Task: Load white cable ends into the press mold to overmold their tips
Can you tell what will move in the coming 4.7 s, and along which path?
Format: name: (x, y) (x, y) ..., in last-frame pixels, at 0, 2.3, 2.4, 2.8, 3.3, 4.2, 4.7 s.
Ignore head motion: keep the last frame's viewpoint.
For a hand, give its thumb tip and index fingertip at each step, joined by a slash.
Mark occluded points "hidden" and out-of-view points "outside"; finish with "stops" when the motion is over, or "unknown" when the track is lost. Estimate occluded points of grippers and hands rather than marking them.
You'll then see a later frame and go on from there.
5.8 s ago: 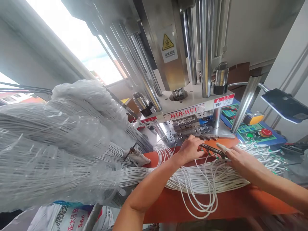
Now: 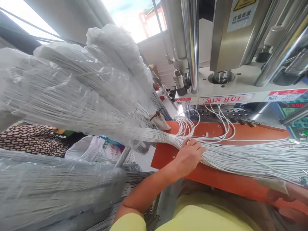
left hand: (205, 159)/(207, 153) (197, 155)/(202, 149) (194, 162)/(197, 161) (204, 168)/(207, 163) (261, 162)/(258, 166) (243, 143)/(232, 145) (247, 141)/(234, 144)

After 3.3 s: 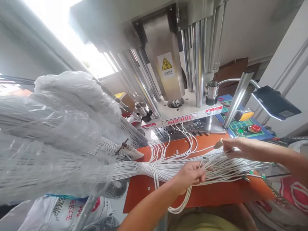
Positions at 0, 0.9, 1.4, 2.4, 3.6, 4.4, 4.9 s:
metal cable fixture bar: (199, 133) (199, 133) (205, 136) (215, 146) (216, 150) stops
small bunch of white cables: (185, 196) (187, 188) (188, 190) (195, 198) (195, 194) (198, 193) (199, 193)
left hand: (211, 169)/(214, 172) (199, 155)/(195, 159) (201, 153)/(195, 157) (217, 162)/(216, 167) (210, 149)/(209, 155) (215, 155)/(204, 156) (214, 154)/(205, 155)

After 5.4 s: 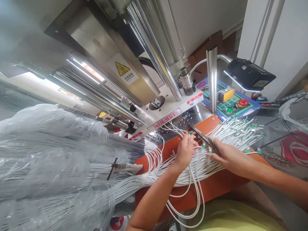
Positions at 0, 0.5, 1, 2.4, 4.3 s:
metal cable fixture bar: (205, 138) (204, 138) (207, 140) (208, 140) (212, 152)
small bunch of white cables: (196, 189) (196, 186) (195, 190) (196, 189) (199, 166)
left hand: (193, 136)/(196, 139) (192, 135)/(192, 134) (199, 144)/(199, 143) (193, 139)/(193, 138) unknown
right hand: (211, 153)/(212, 150) (210, 153)/(206, 143) (211, 153)/(207, 144) (211, 152)/(207, 144) (184, 117)/(192, 121)

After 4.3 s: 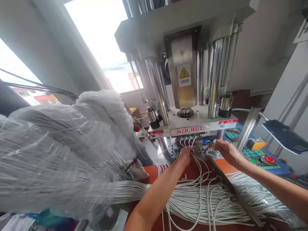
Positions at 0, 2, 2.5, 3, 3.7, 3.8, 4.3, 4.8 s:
metal cable fixture bar: (193, 138) (210, 151) (221, 156) (206, 154) (209, 157) stops
metal cable fixture bar: (232, 189) (232, 189) (236, 193) (238, 194) (224, 181) (223, 181) (219, 176) (217, 175)
small bunch of white cables: hidden (165, 161) (167, 169) stops
small bunch of white cables: (209, 205) (209, 205) outside outside outside outside outside outside
right hand: (212, 146)/(216, 152) (219, 150)/(219, 151) (241, 160)/(243, 163) (218, 157)/(218, 156) (244, 199)/(239, 188) (245, 198)/(239, 192) (242, 192)/(240, 196) (241, 190)/(233, 188)

